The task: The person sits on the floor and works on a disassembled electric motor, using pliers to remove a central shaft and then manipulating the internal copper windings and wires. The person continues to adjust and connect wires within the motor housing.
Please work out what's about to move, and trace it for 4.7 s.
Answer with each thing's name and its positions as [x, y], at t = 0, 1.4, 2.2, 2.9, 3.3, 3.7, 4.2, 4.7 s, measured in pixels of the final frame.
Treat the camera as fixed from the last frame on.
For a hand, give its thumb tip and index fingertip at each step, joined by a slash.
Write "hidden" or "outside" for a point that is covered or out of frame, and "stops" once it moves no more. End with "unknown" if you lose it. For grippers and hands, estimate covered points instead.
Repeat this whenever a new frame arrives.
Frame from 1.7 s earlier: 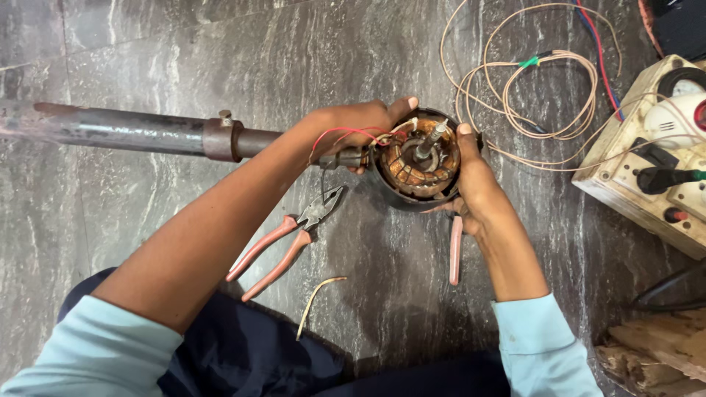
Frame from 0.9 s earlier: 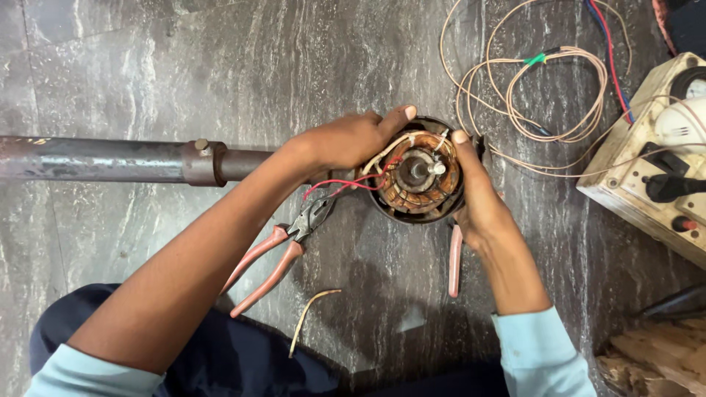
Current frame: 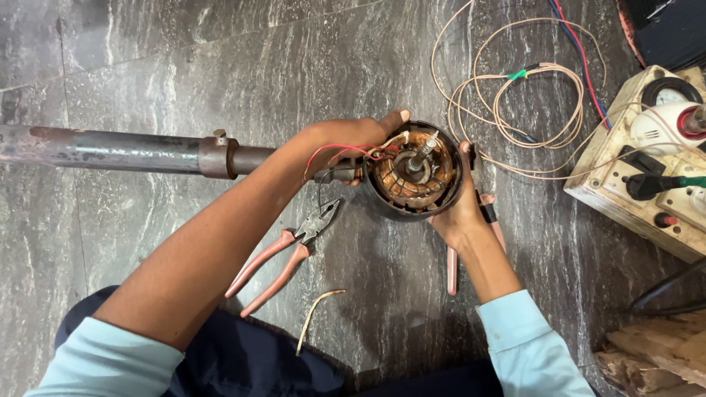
black motor housing with copper windings on a metal pole: [414, 171] [410, 172] [404, 161] [408, 174] [397, 177] [400, 179] [402, 181] [395, 178]
metal rotor with shaft: [417, 163] [413, 166] [407, 152] [413, 167] [406, 170] [409, 169] [407, 168] [463, 147]
left hand: [406, 112]/[387, 167] [402, 112]/[379, 168] [403, 95]/[388, 156] [400, 112]/[386, 169] [382, 143]/[377, 147] [385, 156]/[393, 130] [395, 128]/[373, 172] [390, 132]/[369, 163]
right hand: [468, 142]/[416, 145] [426, 189]/[426, 177] [416, 214]/[424, 191] [410, 192]/[422, 173] [451, 151]/[441, 131] [442, 152]/[429, 128] [420, 157]/[414, 151] [485, 104]/[476, 101]

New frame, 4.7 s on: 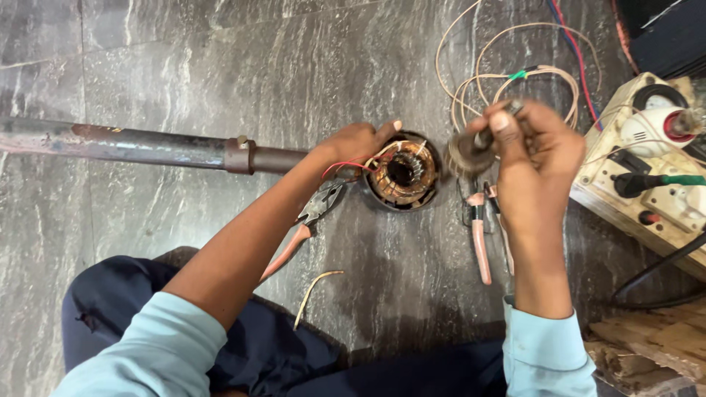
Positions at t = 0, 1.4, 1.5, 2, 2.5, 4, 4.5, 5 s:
black motor housing with copper windings on a metal pole: [402, 171] [405, 185] [406, 184] [397, 179] [398, 176] [393, 182] [392, 192] [395, 190]
metal rotor with shaft: [472, 151] [440, 233] stops
pink-handled pliers with black tape: [485, 201] [485, 201] [485, 201] [485, 201] [484, 187] [519, 194] [481, 199] [460, 196]
left hand: [399, 126]/[377, 155] [399, 145]/[375, 164] [401, 150]/[387, 157] [394, 151]/[365, 154] [396, 160]/[364, 152] [394, 152]/[366, 157] [391, 154]/[357, 173] [378, 168]/[343, 189]
right hand: [493, 108]/[485, 106] [435, 157]/[429, 158] [435, 157]/[424, 156] [423, 161]/[413, 149] [469, 178]/[493, 152] [611, 163]/[613, 157] [525, 168]/[543, 181] [469, 166]/[504, 179]

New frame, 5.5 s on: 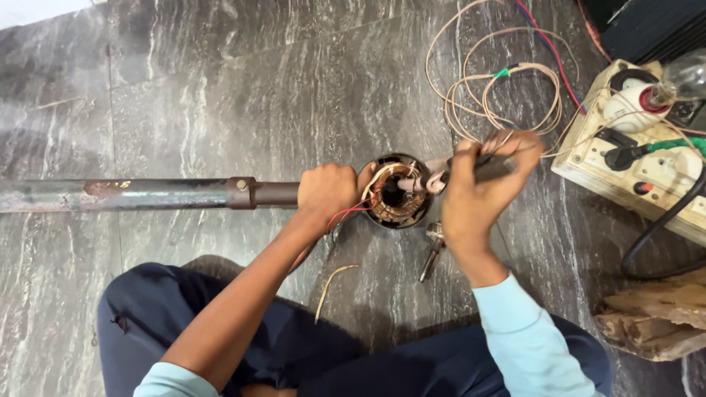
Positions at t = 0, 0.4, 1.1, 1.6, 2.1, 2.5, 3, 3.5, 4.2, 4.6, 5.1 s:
black motor housing with copper windings on a metal pole: [397, 191] [397, 190] [399, 191] [400, 187] [404, 191] [403, 191] [404, 181] [407, 179] [402, 167] [386, 167] [384, 165]
pink-handled pliers with black tape: [447, 176] [444, 166] [452, 165] [462, 159] [594, 162] [501, 200] [511, 206] stops
short thin black wire: hidden hidden hidden hidden hidden [448, 229] [448, 229] [424, 291] [425, 276] stops
left hand: [375, 166]/[345, 191] [370, 169]/[346, 195] [371, 164]/[348, 194] [373, 160]/[349, 192] [373, 166]/[347, 197] [376, 168]/[348, 198] [376, 162]/[350, 186] [376, 159]/[351, 183] [376, 163]/[348, 178] [367, 166]/[343, 161] [372, 179]/[343, 162]
right hand: [466, 144]/[494, 153] [455, 126]/[488, 132] [465, 116]/[496, 134] [488, 108]/[517, 129] [702, 83]/[675, 97] [477, 151]/[510, 139] [456, 184]/[468, 167] [455, 255]/[439, 246] [482, 131]/[414, 144] [419, 153]/[401, 144] [424, 140]/[396, 144]

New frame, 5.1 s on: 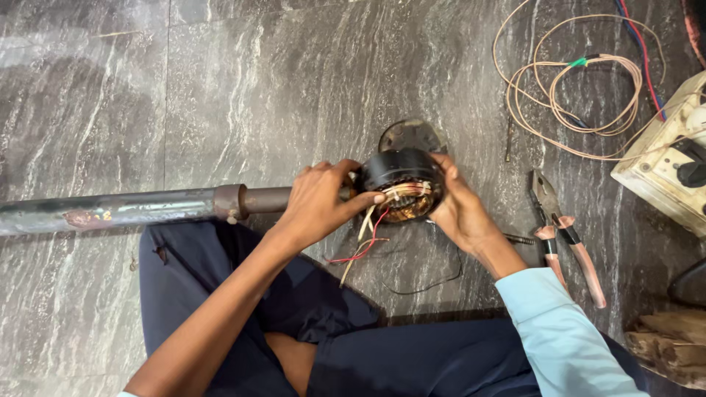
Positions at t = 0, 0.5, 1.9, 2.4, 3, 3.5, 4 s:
black motor housing with copper windings on a metal pole: [400, 185] [420, 195] [414, 191] [411, 193] stops
left hand: [382, 202]/[357, 171] [383, 232]/[381, 191] [373, 215]/[373, 204] [388, 240]/[361, 156] [387, 240]/[377, 168] [388, 242]/[378, 169] [393, 245]/[377, 174]
right hand: [450, 169]/[421, 158] [499, 137]/[428, 145] [438, 153]/[416, 150] [437, 148]/[420, 158] [435, 145]/[419, 153] [431, 149]/[418, 159] [430, 152]/[414, 158]

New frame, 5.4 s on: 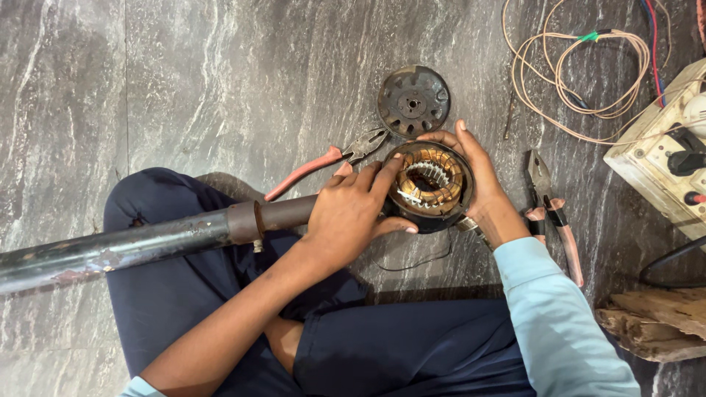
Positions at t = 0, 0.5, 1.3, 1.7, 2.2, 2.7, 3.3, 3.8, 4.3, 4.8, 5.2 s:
left hand: [415, 233]/[394, 153] [415, 226]/[385, 155] [412, 225]/[403, 164] [410, 231]/[406, 170] [403, 228]/[412, 178] [406, 231]/[411, 175] [407, 233]/[411, 175] [407, 232]/[410, 176] [408, 231]/[410, 176] [407, 230]/[409, 174] [406, 230]/[406, 171]
right hand: [462, 121]/[424, 141] [466, 117]/[419, 143] [468, 116]/[419, 141] [469, 115]/[427, 134] [444, 152]/[426, 129] [430, 154]/[424, 132] [437, 169]/[423, 136] [448, 151]/[425, 134] [440, 143]/[424, 136] [437, 157]/[423, 136] [454, 139]/[429, 130]

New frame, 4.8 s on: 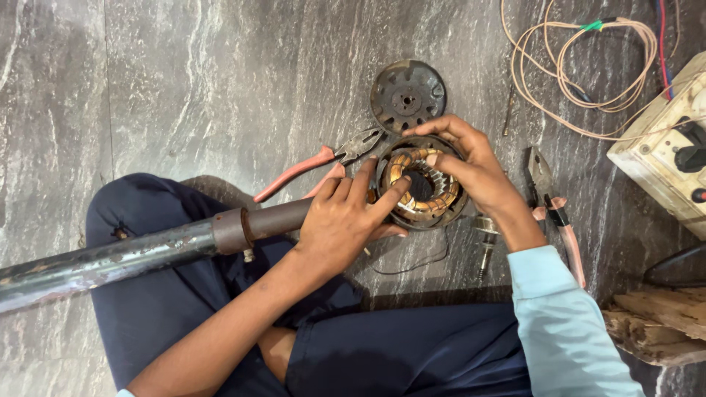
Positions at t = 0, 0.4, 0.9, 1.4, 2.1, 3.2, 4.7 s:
black motor housing with copper windings on a metal pole: [421, 183] [423, 184] [419, 181] [415, 174] [412, 174] [412, 193] [410, 193]
left hand: [402, 236]/[403, 178] [401, 236]/[400, 175] [400, 232]/[403, 182] [387, 209]/[396, 195] [384, 203]/[393, 197] [406, 220]/[383, 158] [387, 166]/[360, 186]
right hand: [432, 160]/[418, 138] [450, 142]/[424, 132] [450, 159]/[426, 135] [461, 138]/[441, 129] [470, 124]/[449, 138] [455, 139]/[409, 149] [446, 144]/[426, 159]

